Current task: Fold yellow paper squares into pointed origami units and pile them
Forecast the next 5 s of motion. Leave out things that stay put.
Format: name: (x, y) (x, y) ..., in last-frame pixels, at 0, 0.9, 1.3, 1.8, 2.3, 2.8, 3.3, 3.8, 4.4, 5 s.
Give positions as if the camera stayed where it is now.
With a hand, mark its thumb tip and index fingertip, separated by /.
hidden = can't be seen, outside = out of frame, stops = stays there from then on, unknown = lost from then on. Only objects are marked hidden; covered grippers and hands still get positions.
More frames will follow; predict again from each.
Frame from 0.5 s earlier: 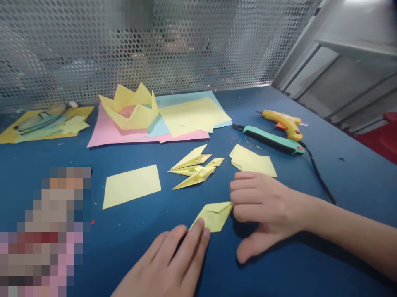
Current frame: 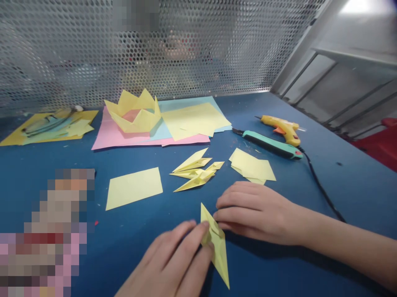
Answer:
pointed yellow origami unit: (215, 242) (205, 220) (203, 221) (204, 221) (205, 220) (203, 221) (203, 219) (203, 220) (199, 222) (198, 222)
left hand: (191, 262)/(212, 240) (193, 252)/(204, 226) (195, 262)/(203, 232) (189, 257)/(200, 236) (195, 268)/(203, 236) (188, 259)/(201, 230) (180, 251)/(196, 237) (168, 255)/(196, 237) (170, 236)/(186, 241) (167, 241)/(183, 242)
right hand: (224, 224)/(217, 222) (231, 223)/(220, 234) (222, 226)/(211, 232) (213, 237)/(212, 232) unknown

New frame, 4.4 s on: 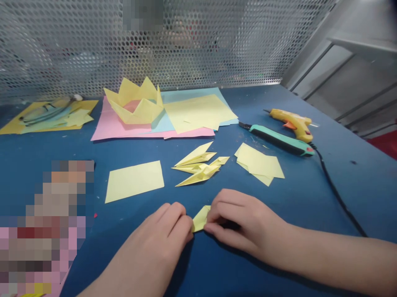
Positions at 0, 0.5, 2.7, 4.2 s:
pointed yellow origami unit: (202, 219) (201, 219) (209, 219) (198, 231)
right hand: (209, 223)/(211, 230) (210, 216)/(215, 229) (219, 223)/(203, 218) (216, 232)/(202, 231)

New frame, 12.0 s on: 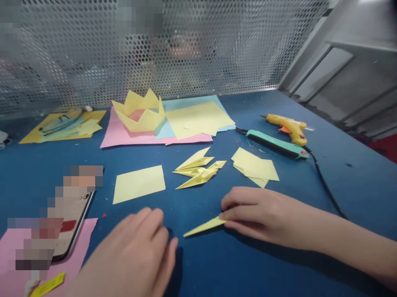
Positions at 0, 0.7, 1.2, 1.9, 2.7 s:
pointed yellow origami unit: (212, 224) (197, 189) (196, 190) (197, 196) (197, 196)
rectangular yellow paper sheet: (140, 183) (150, 186) (150, 194) outside (205, 274)
right hand: (227, 218)/(224, 226) (220, 201)/(210, 189) (215, 203)/(206, 187) outside/(226, 286) (221, 253)/(206, 247)

